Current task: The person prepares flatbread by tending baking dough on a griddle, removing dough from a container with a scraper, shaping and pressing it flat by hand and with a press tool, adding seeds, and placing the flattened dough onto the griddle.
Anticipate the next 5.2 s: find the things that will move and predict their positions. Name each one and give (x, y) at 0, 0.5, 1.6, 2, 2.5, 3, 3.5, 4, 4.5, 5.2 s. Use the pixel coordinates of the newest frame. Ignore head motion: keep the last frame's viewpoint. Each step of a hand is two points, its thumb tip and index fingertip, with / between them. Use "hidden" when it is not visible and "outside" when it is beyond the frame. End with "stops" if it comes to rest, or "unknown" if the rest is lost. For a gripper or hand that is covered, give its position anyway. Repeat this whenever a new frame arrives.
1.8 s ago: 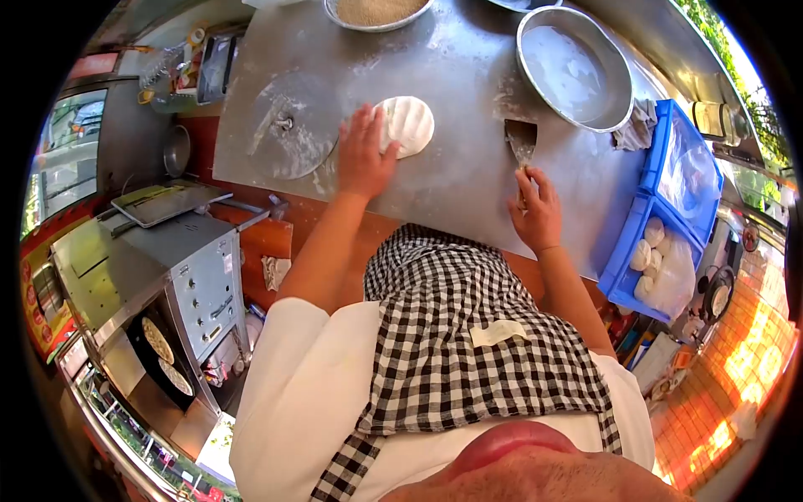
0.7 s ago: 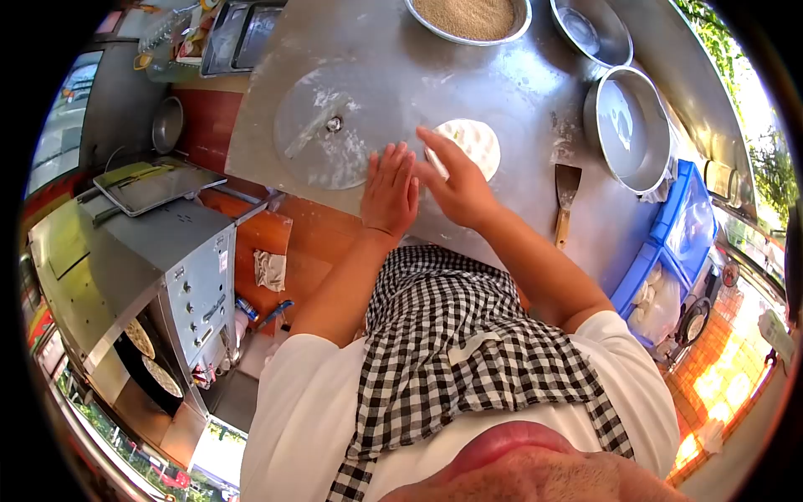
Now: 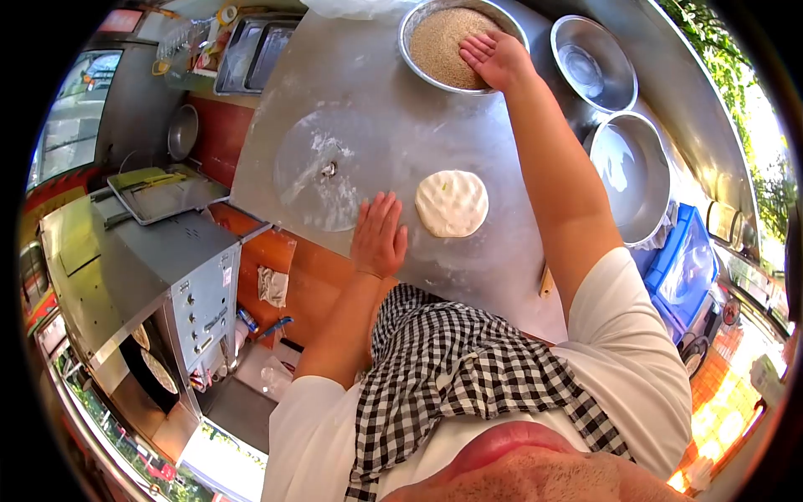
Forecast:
left hand: (401, 228)/(398, 202) (400, 225)/(398, 201) (402, 227)/(399, 204) (403, 228)/(400, 206) (422, 226)/(419, 200) (481, 203)/(470, 160) (486, 220)/(488, 178) (483, 256)/(488, 214) (472, 224)/(464, 177) (425, 242)/(414, 203)
right hand: (492, 29)/(477, 33) (452, 185)/(436, 193) (457, 176)/(438, 186) (451, 198)/(430, 206) (516, 191)/(496, 190) (531, 215)/(513, 210) (547, 227)/(531, 223) (538, 221)/(523, 215) (527, 216)/(511, 211) (475, 187)/(460, 186)

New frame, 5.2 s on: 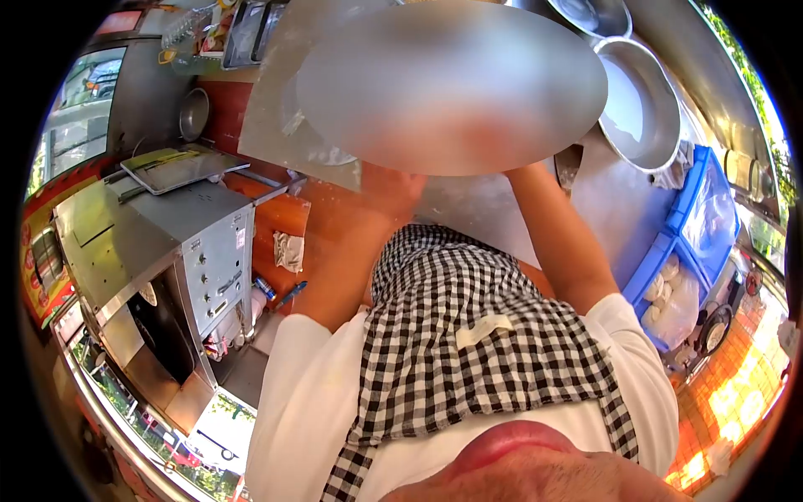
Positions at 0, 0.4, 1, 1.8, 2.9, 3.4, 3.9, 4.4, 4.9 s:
round metal press with handle: (314, 115) (314, 115) (314, 115) (314, 115) (328, 107) (397, 118) (467, 141) (457, 141) (461, 142)
left hand: (426, 159)/(411, 117) (355, 128)/(332, 100) (387, 174)/(377, 147) (384, 183)/(371, 160) (325, 102)/(307, 94) (389, 102)/(372, 92) (472, 144)/(468, 129) (428, 109)/(427, 92) (460, 123)/(451, 87)
right hand: (474, 106)/(460, 109) (497, 100)/(486, 99) (609, 113)/(612, 112) (551, 99)/(549, 96) (486, 121)/(489, 106) (537, 129)/(536, 121) (536, 129)/(540, 117) (484, 117)/(487, 90) (470, 114)/(476, 82)

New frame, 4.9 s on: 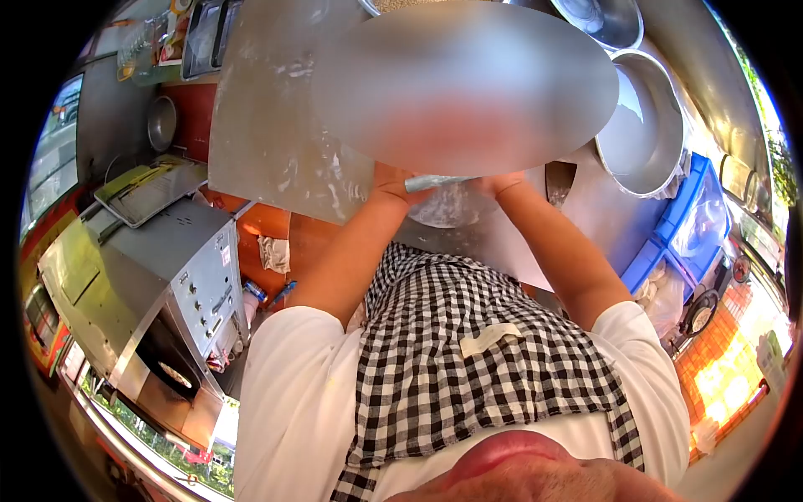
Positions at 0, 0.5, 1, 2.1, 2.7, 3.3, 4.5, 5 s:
left hand: (445, 152)/(434, 111) (445, 147)/(435, 109) (444, 144)/(437, 106) (444, 161)/(430, 122) (457, 175)/(434, 126) (456, 162)/(424, 107) stops

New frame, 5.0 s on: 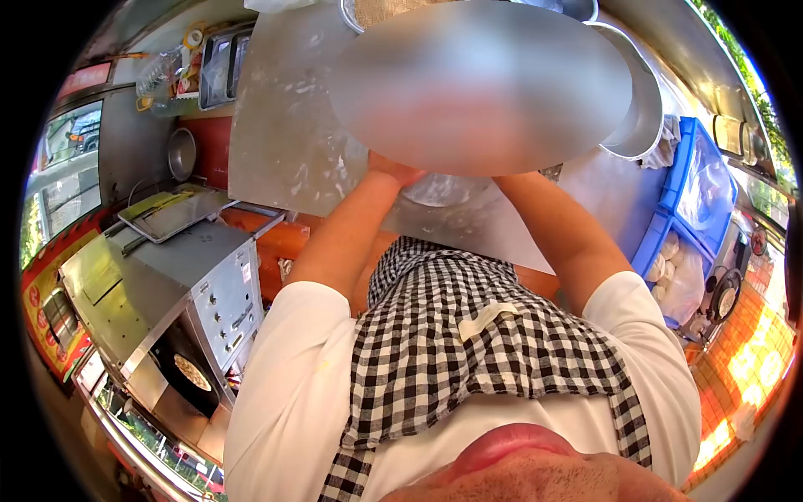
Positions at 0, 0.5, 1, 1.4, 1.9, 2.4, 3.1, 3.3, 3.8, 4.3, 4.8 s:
round raw dough: hidden hidden hidden hidden hidden hidden hidden hidden (429, 151) (429, 151) (409, 156)
round metal press with handle: (442, 151) (441, 149) (445, 150) (445, 148) (444, 147) (450, 150) (440, 145) (439, 141) (373, 125) (280, 160) (280, 155)
left hand: (444, 148)/(415, 100) (444, 148)/(415, 98) (444, 152)/(414, 105) (445, 150)/(415, 104) (442, 154)/(412, 110) (446, 162)/(415, 115) (448, 151)/(437, 120) (451, 141)/(450, 130) (381, 104)/(372, 86) (269, 155)/(259, 146) (317, 142)/(305, 121)
right hand: (445, 124)/(452, 89) (445, 126)/(451, 91) (443, 126)/(449, 90) (446, 126)/(453, 91) (450, 125)/(456, 86) (454, 127)/(459, 87) (478, 138)/(489, 104) (506, 151)/(523, 120) (533, 151)/(548, 127) (490, 154)/(500, 139) (437, 118)/(426, 124)

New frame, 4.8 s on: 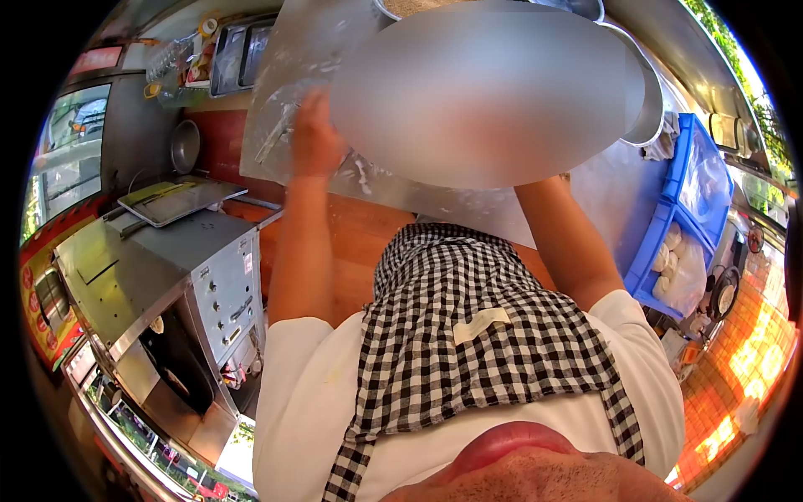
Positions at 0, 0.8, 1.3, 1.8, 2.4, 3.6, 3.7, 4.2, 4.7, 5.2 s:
round raw dough: (437, 131) (458, 126) (466, 127) (458, 128) (449, 125) (449, 125) (449, 125) (426, 127) (375, 167) (328, 242)
left hand: (348, 109)/(339, 87) (471, 116)/(447, 76) (465, 107)/(439, 69) (444, 136)/(421, 94) (467, 194)/(464, 151) (408, 169)/(387, 135) (412, 166)/(392, 133) (413, 124)/(419, 118) (394, 158)/(390, 144) (352, 227)/(350, 216)
right hand: (465, 95)/(452, 103) (500, 101)/(492, 102) (510, 105)/(501, 108) (493, 102)/(478, 106) (498, 112)/(488, 113) (478, 120)/(488, 127) (472, 122)/(484, 127) (409, 143)/(421, 143) (365, 228)/(377, 215) (372, 317)/(359, 299)

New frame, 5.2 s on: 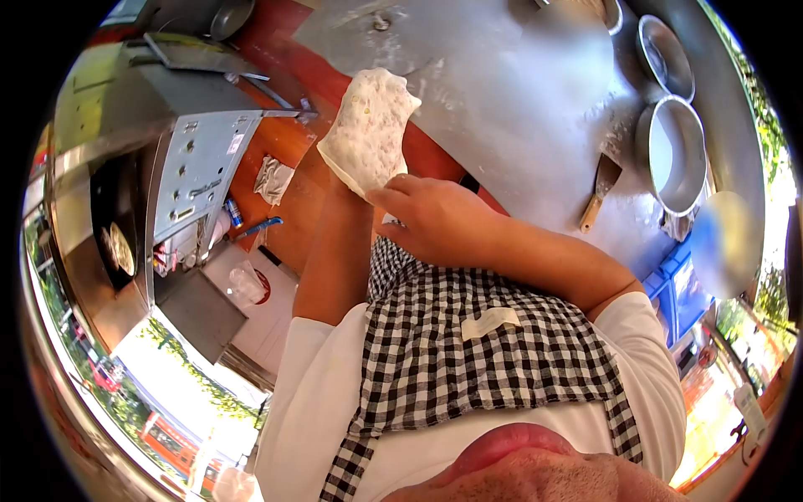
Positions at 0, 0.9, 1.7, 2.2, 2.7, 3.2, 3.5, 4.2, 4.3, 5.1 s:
round raw dough: (369, 129) (162, 285) (142, 318) (134, 320) (112, 267) (117, 216) (114, 210) (119, 196) (117, 197) (105, 202)
golden baked flatbread: hidden (100, 287) (96, 273) (97, 222) (78, 217) (65, 215) (65, 215) (65, 215) (65, 215) hidden
left hand: (407, 126)/(411, 114) (160, 267)/(152, 262) (136, 300)/(131, 298) (133, 306)/(122, 301) (108, 258)/(102, 251) (119, 204)/(111, 197) (116, 191)/(109, 182) (111, 190)/(104, 193) (109, 190)/(101, 193) (123, 205)/(107, 193)
right hand: (385, 230)/(377, 203) (206, 250)/(204, 235) (114, 257)/(107, 248) (113, 209)/(107, 189) (99, 202)/(97, 188) (103, 193)/(102, 185) (108, 193)/(107, 185) (110, 208)/(108, 202) (110, 208)/(109, 203) (110, 217)/(109, 212)

